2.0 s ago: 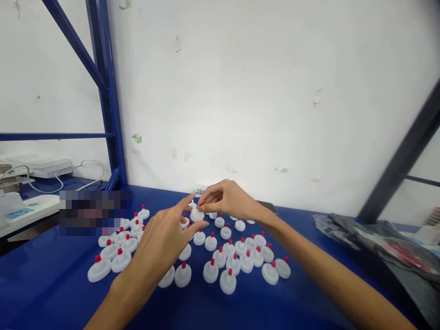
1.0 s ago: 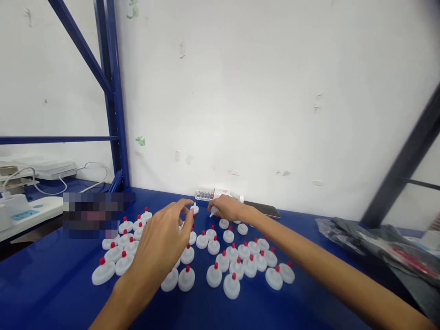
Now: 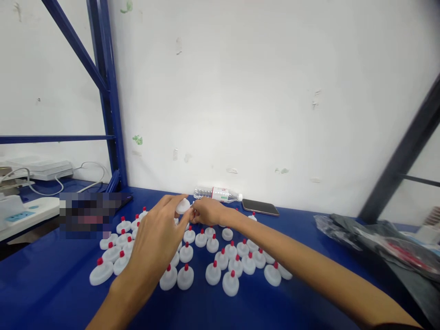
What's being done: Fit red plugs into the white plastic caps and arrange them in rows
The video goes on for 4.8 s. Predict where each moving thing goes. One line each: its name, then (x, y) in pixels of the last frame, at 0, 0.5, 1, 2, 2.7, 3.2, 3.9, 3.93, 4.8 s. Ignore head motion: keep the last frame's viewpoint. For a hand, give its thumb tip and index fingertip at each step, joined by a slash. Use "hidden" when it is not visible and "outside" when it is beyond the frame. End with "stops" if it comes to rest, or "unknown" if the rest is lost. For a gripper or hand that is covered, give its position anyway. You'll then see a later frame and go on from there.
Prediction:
white plastic cap: (183, 207) (188, 214) (190, 215) (207, 220) stops
white plastic cap: hidden hidden hidden (191, 208) (171, 211) (178, 211) (181, 207) (181, 208) (194, 219)
small red plug: hidden (195, 199) (194, 204) (209, 213) stops
small red plug: hidden hidden hidden (192, 216) (192, 206) (192, 198) (185, 203) (186, 203) (194, 211)
left hand: (188, 208)/(187, 197) (190, 216)/(191, 207) (198, 214)/(194, 202) (178, 207)/(178, 196) (174, 213)/(172, 194) (176, 214)/(179, 198) (189, 209)/(186, 187) (190, 209)/(185, 187) (134, 190)/(133, 186)
right hand: (196, 222)/(194, 224) (196, 205)/(192, 201) (192, 211)/(193, 206) (191, 203)/(191, 203) (189, 213)/(191, 208) (190, 197)/(184, 194) (184, 203)/(179, 204) (184, 203)/(179, 204) (215, 188)/(218, 191)

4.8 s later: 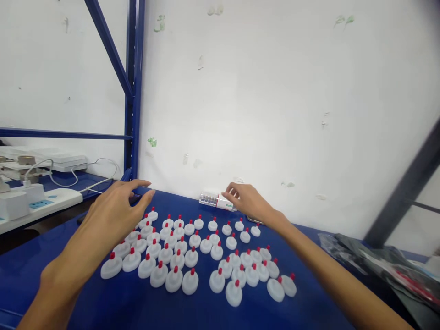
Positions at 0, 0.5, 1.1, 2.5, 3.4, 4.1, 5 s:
white cap with red plug: (174, 280) (174, 280) (174, 280) (173, 282) (171, 300) stops
white cap with red plug: (159, 275) (159, 275) (159, 275) (158, 280) (156, 296) stops
white cap with red plug: (146, 267) (146, 267) (146, 267) (147, 268) (148, 279) stops
white cap with red plug: (131, 260) (131, 260) (131, 260) (142, 259) hidden hidden hidden
white cap with red plug: (111, 267) (111, 267) (111, 267) (127, 260) hidden hidden hidden
left hand: (152, 189)/(150, 185) (149, 186)/(143, 192) (149, 188)/(145, 192) (145, 214)/(142, 210) (176, 198)/(175, 197) (160, 193)/(157, 191) (171, 201)/(168, 196)
right hand: (225, 194)/(227, 198) (272, 220)/(271, 233) (264, 235)/(267, 231) (265, 228)/(267, 240) stops

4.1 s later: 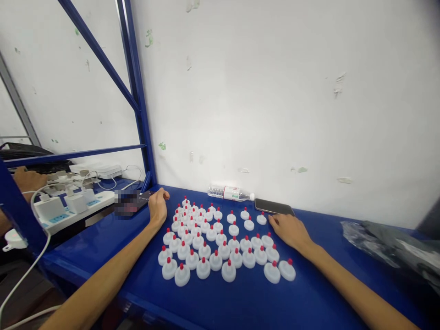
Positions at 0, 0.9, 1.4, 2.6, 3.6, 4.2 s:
left hand: (170, 189)/(168, 188) (183, 196)/(181, 191) (184, 200)/(182, 195) (184, 200)/(182, 196) unknown

